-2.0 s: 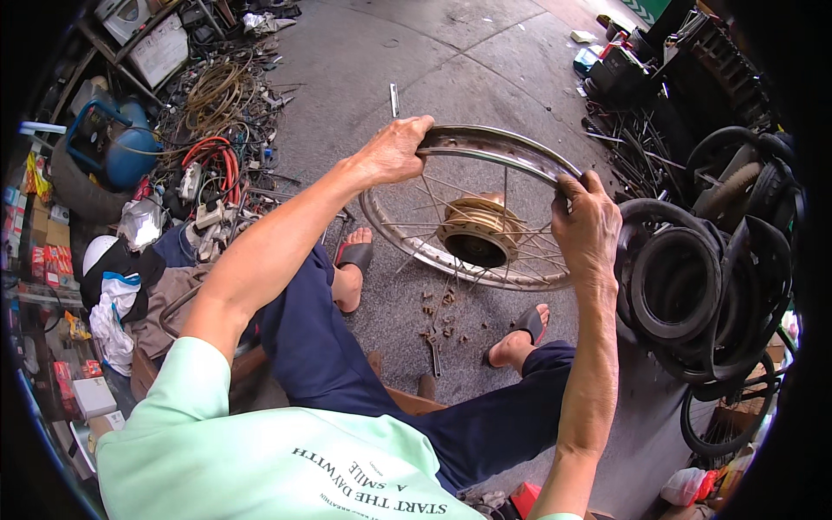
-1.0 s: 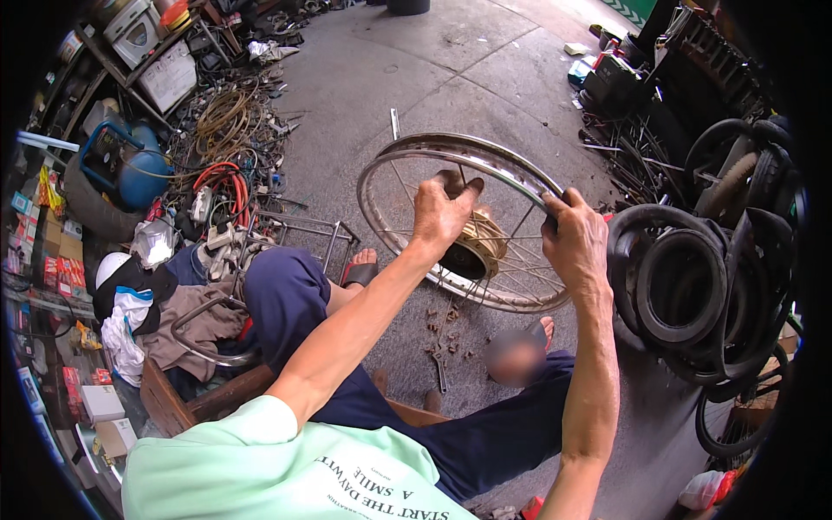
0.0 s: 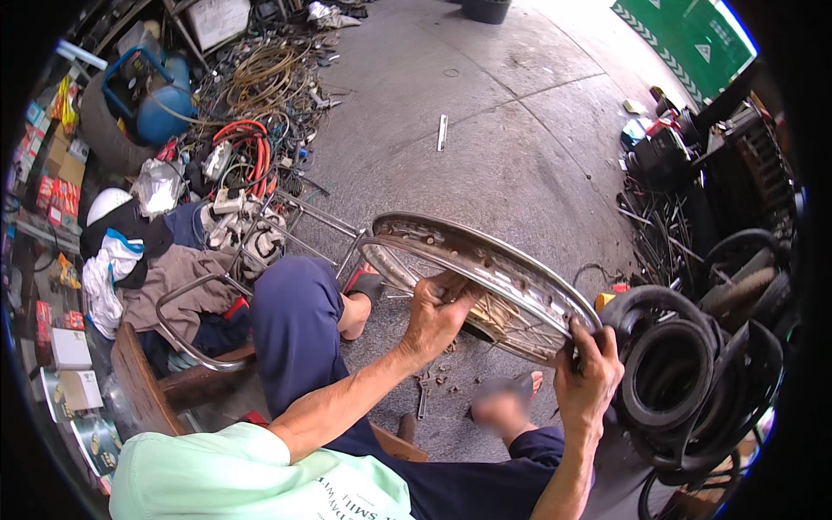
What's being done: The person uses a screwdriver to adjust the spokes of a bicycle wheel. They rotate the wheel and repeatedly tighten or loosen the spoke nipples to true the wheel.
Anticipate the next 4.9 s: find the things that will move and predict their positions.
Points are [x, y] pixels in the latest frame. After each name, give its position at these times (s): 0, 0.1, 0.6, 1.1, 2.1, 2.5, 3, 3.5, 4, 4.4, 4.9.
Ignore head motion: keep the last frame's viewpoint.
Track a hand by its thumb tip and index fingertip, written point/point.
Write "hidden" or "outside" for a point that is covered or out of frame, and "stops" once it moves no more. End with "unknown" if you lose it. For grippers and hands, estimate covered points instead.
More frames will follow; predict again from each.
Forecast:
spoked metal wheel with brass-coloured hub: [484, 292] [480, 288] [468, 271] [480, 262] [490, 299] [502, 312] [514, 322] [506, 320] stops
green and black screwdriver: hidden hidden hidden hidden [550, 421] [555, 430] [699, 344] [665, 320] [660, 314] stops
left hand: [484, 286]/[489, 278] [486, 289]/[489, 284] [483, 284]/[487, 280] [462, 240]/[467, 274] [487, 259]/[505, 231] [487, 269]/[512, 244] [527, 320]/[547, 262] [530, 331]/[542, 261] [522, 319]/[538, 258] [527, 332]/[534, 259] [544, 301]/[541, 260]
right hand: [569, 351]/[576, 321] [572, 351]/[578, 321] [565, 339]/[580, 317] [561, 330]/[573, 309] [536, 361]/[561, 327] [544, 375]/[577, 335] [783, 340]/[790, 304] [776, 273]/[779, 241] [768, 276]/[778, 230] [763, 262]/[764, 221] [764, 251]/[765, 210]

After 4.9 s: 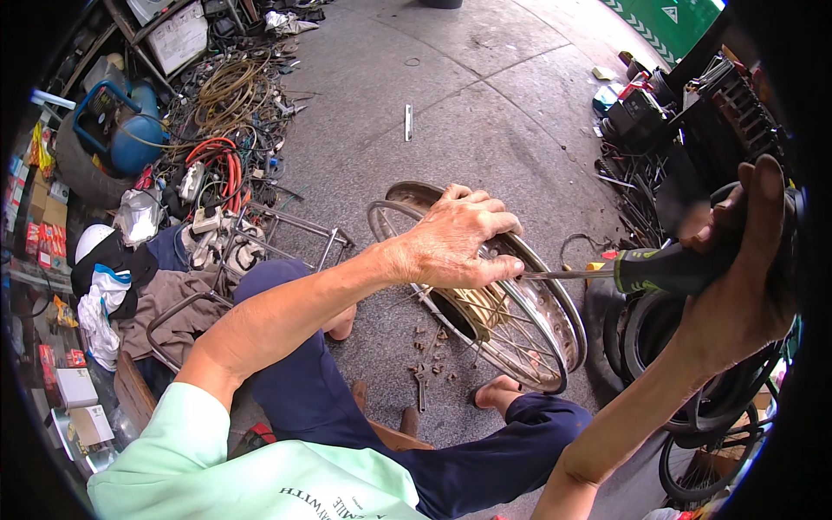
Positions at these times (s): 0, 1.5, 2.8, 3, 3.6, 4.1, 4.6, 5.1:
green and black screwdriver: [634, 270] hidden [589, 207] [628, 240] [637, 260] [587, 219] [589, 200] [564, 211]
left hand: [518, 277]/[512, 235] [546, 262]/[519, 242] [538, 260]/[513, 242] [542, 266]/[513, 249] [537, 266]/[519, 241] [539, 265]/[518, 238] [535, 251]/[502, 241] [535, 253]/[508, 233]
right hand: [750, 190]/[744, 143] [690, 132]/[629, 138] [572, 70]/[580, 124] [728, 184]/[692, 210] [702, 192]/[647, 243] [587, 79]/[578, 134] [636, 57]/[600, 78] [661, 59]/[625, 110]

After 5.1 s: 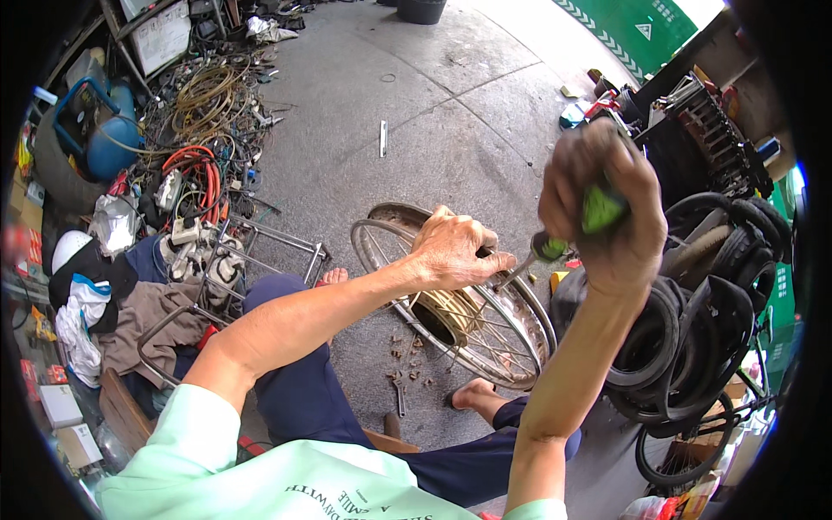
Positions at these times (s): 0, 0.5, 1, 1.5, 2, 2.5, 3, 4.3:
spoked metal wheel with brass-coloured hub: [454, 302] [452, 302] [445, 303] [441, 300] [443, 301] [437, 298] [439, 299] [420, 317]
green and black screwdriver: [553, 244] [552, 228] [566, 240] [559, 219] [551, 223] [512, 200] [492, 213] [492, 244]
left hand: [514, 266]/[488, 249] [519, 263]/[487, 252] [520, 263]/[483, 262] [515, 263]/[489, 255] [512, 260]/[491, 254] [497, 242]/[473, 246] [491, 241]/[475, 242] [504, 292]/[473, 291]
right hand: [637, 138]/[603, 172] [583, 108]/[584, 139] [598, 187]/[608, 171] [582, 171]/[596, 149] [560, 164]/[584, 142] [518, 154]/[532, 119] [494, 163]/[498, 131] [521, 208]/[518, 160]

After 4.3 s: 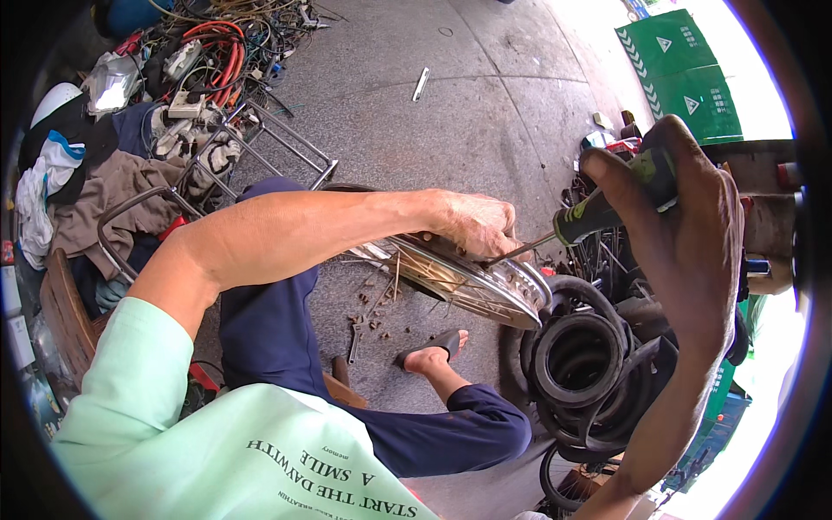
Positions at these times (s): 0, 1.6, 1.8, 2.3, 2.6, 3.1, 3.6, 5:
green and black screwdriver: [578, 221] [548, 224] [550, 221] [559, 220] [550, 215] [567, 180] [532, 159] [653, 264]
left hand: [535, 269]/[491, 258] [524, 260]/[480, 262] [524, 262]/[476, 260] [519, 256]/[475, 252] [516, 257]/[483, 249] [528, 263]/[504, 259] [521, 258]/[491, 258] [523, 258]/[482, 262]
right hand: [617, 202]/[629, 165] [575, 179]/[595, 146] [578, 198]/[579, 148] [568, 156]/[604, 145] [537, 182]/[568, 146] [661, 267]/[675, 254] [640, 219]/[650, 206] [704, 257]/[700, 236]

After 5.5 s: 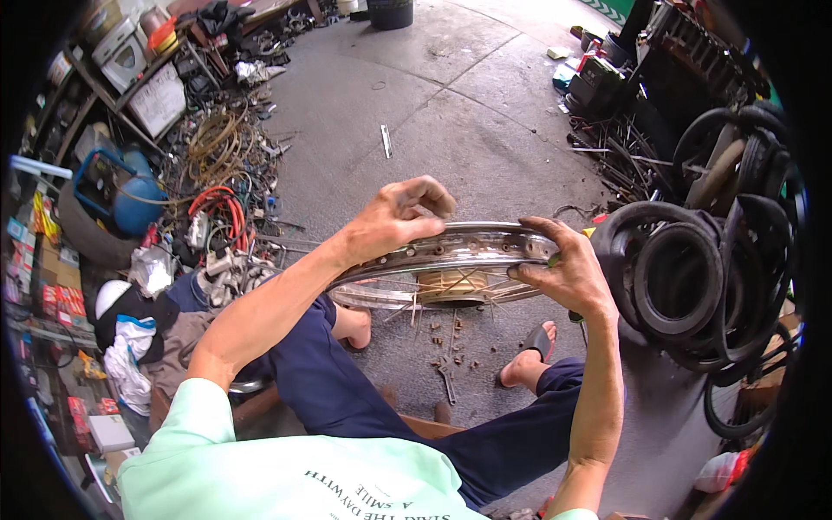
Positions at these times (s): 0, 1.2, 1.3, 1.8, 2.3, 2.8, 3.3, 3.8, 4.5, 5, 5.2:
spoked metal wheel with brass-coloured hub: [449, 268] [467, 276] [467, 277] [473, 279] [468, 277] [466, 278] [460, 275] [464, 268] [475, 266] [458, 267] [465, 280]
green and black screwdriver: [554, 261] hidden hidden hidden hidden hidden hidden hidden hidden hidden [532, 316]
left hand: [443, 230]/[450, 216] [436, 247]/[414, 241] [431, 244]/[412, 246] [438, 236]/[423, 229] [440, 237]/[418, 236] [443, 221]/[420, 231] [460, 348]/[444, 349] [505, 271]/[507, 264] [455, 206]/[468, 204] [472, 202]/[477, 210] [477, 209]/[483, 221]
right hand: [524, 272]/[526, 221] [526, 286]/[524, 234] [528, 288]/[525, 234] [530, 291]/[530, 236] [529, 289]/[532, 239] [530, 291]/[533, 238] [530, 292]/[533, 238] [538, 287]/[546, 240] [514, 308]/[528, 265] [484, 335]/[512, 307] [499, 352]/[525, 321]

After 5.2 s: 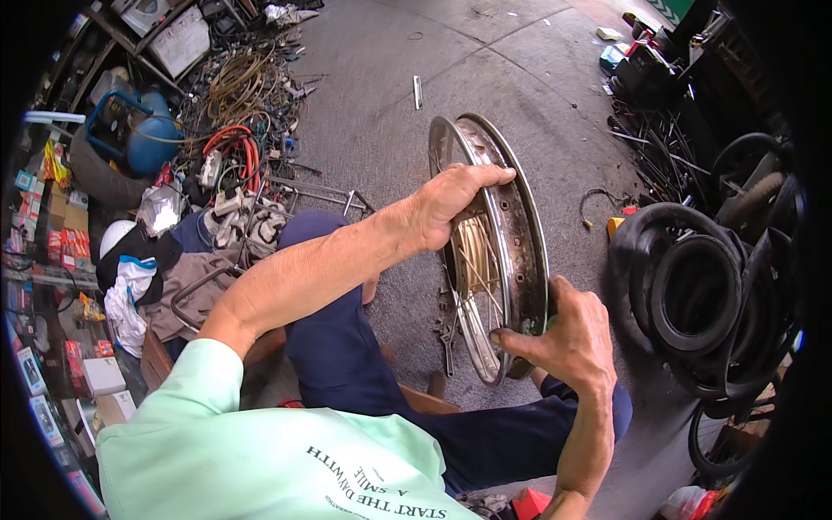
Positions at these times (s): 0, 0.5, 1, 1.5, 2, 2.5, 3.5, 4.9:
green and black screwdriver: [551, 305] [692, 237] [598, 201] [597, 202] [517, 205] [536, 213] [538, 190] [583, 166]
left hand: [510, 173]/[514, 188] [500, 181]/[510, 202] [510, 192]/[518, 209] [509, 185]/[506, 219] [517, 186]/[524, 208] [519, 190]/[522, 215] [507, 174]/[515, 199] [507, 174]/[502, 214]

